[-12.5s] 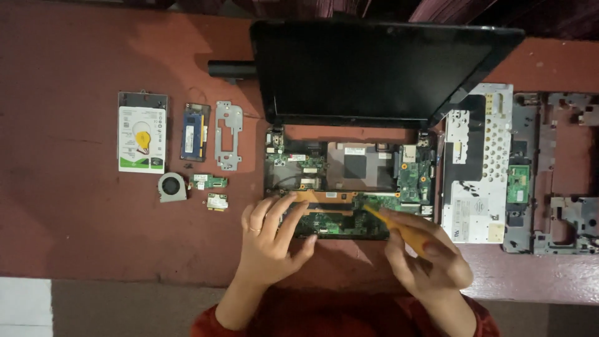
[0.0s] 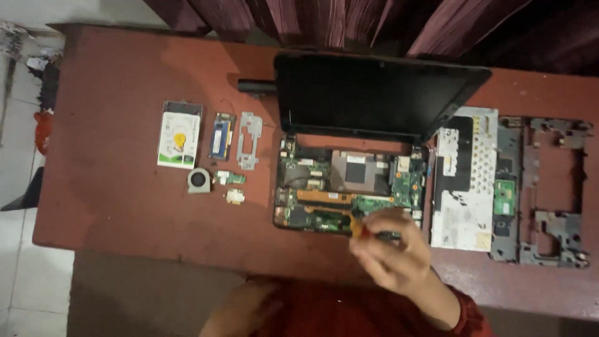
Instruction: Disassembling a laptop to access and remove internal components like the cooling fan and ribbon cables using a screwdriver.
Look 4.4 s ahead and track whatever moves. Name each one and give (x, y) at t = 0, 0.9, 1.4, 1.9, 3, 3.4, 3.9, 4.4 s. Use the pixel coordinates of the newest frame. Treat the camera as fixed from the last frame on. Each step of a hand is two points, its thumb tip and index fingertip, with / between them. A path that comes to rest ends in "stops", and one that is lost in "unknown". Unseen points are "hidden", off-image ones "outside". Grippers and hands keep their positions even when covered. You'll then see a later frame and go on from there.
yellow screwdriver with red cap: (358, 229) (367, 239) (362, 222) (371, 220) (381, 233) (348, 239) (362, 228) (357, 218)
right hand: (353, 244)/(357, 243) (372, 249)/(366, 234) (366, 233)/(362, 222) (371, 228)/(380, 212) (390, 234)/(409, 251) (361, 245)/(386, 253) (390, 225)/(381, 225) (378, 216)/(390, 210)

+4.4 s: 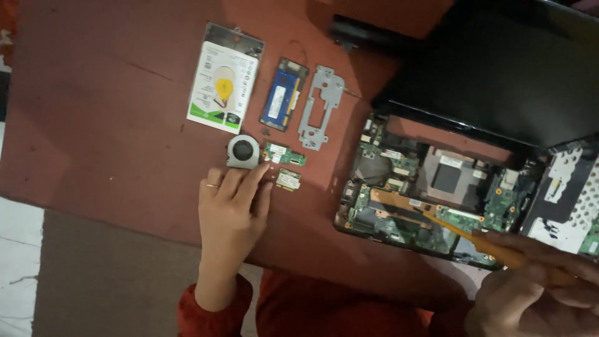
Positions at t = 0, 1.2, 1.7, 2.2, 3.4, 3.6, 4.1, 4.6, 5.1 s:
yellow screwdriver with red cap: (498, 251) (463, 254) (454, 255) (422, 245) (450, 244) (443, 249) (447, 243) stops
left hand: (266, 183)/(267, 163) (381, 247)/(387, 210) (379, 243)/(385, 210) (394, 269)/(398, 210) (430, 248)/(447, 241) (423, 248)/(441, 240) (432, 248)/(441, 235) (445, 260)/(448, 234) (451, 261)/(459, 233)
right hand: (544, 262)/(566, 258) (459, 259)/(509, 288) (442, 258)/(485, 275) (411, 266)/(434, 294) (455, 267)/(452, 266) (440, 282)/(444, 277) (454, 271)/(444, 260) (464, 276)/(455, 266) (451, 270)/(449, 253)

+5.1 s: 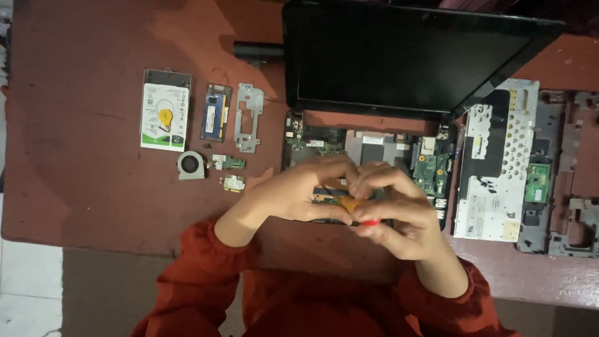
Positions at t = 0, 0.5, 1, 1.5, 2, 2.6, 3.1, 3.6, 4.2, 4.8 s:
yellow screwdriver with red cap: (351, 205) (355, 200) (358, 197) (360, 198) (357, 196) (373, 211) (374, 210) (386, 210) (385, 204) (424, 166)
left hand: (353, 221)/(355, 196) (353, 212)/(355, 203) (348, 206)/(354, 196) (350, 204)/(357, 192) (355, 213)/(351, 191) (324, 191)/(339, 187) (323, 180)/(329, 185) (320, 184)/(330, 183) (321, 183)/(321, 180) (224, 172)/(220, 173)
right hand: (358, 230)/(353, 216) (378, 217)/(363, 202) (381, 211)/(365, 198) (387, 205)/(368, 192) (365, 208)/(365, 191) (367, 231)/(385, 219) (365, 227)/(387, 212) (381, 224)/(405, 212) (388, 212)/(414, 203) (444, 159)/(460, 160)

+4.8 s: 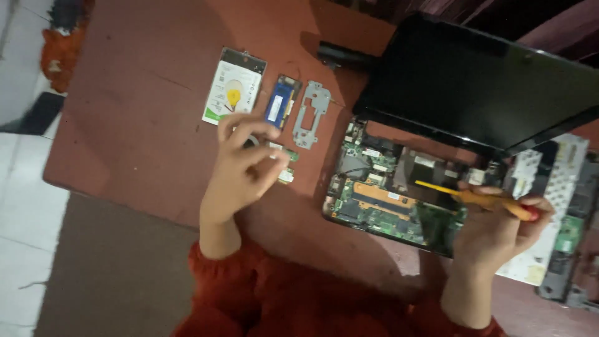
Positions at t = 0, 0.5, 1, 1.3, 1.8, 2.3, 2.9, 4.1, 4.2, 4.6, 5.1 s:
yellow screwdriver with red cap: (482, 199) (478, 204) (477, 205) (477, 205) (485, 209) (474, 217) (418, 202) (418, 199) (416, 199) (418, 200) (420, 205)
left hand: (287, 163)/(286, 163) (269, 177)/(269, 173) (270, 178)/(271, 171) (269, 177)/(274, 169) (262, 178)/(269, 172) (283, 187)/(300, 169) (369, 190)/(377, 177) (372, 188)/(367, 178) (371, 188)/(370, 176) (368, 187)/(377, 175) (367, 186)/(372, 180)
right hand: (506, 196)/(525, 201) (511, 199)/(524, 201) (507, 202)/(522, 200) (505, 200)/(523, 202) (512, 203)/(532, 206) (484, 207)/(530, 216) (412, 208)/(448, 206) (412, 203)/(442, 206) (411, 202)/(445, 205) (412, 204)/(450, 206) (412, 207)/(448, 212)

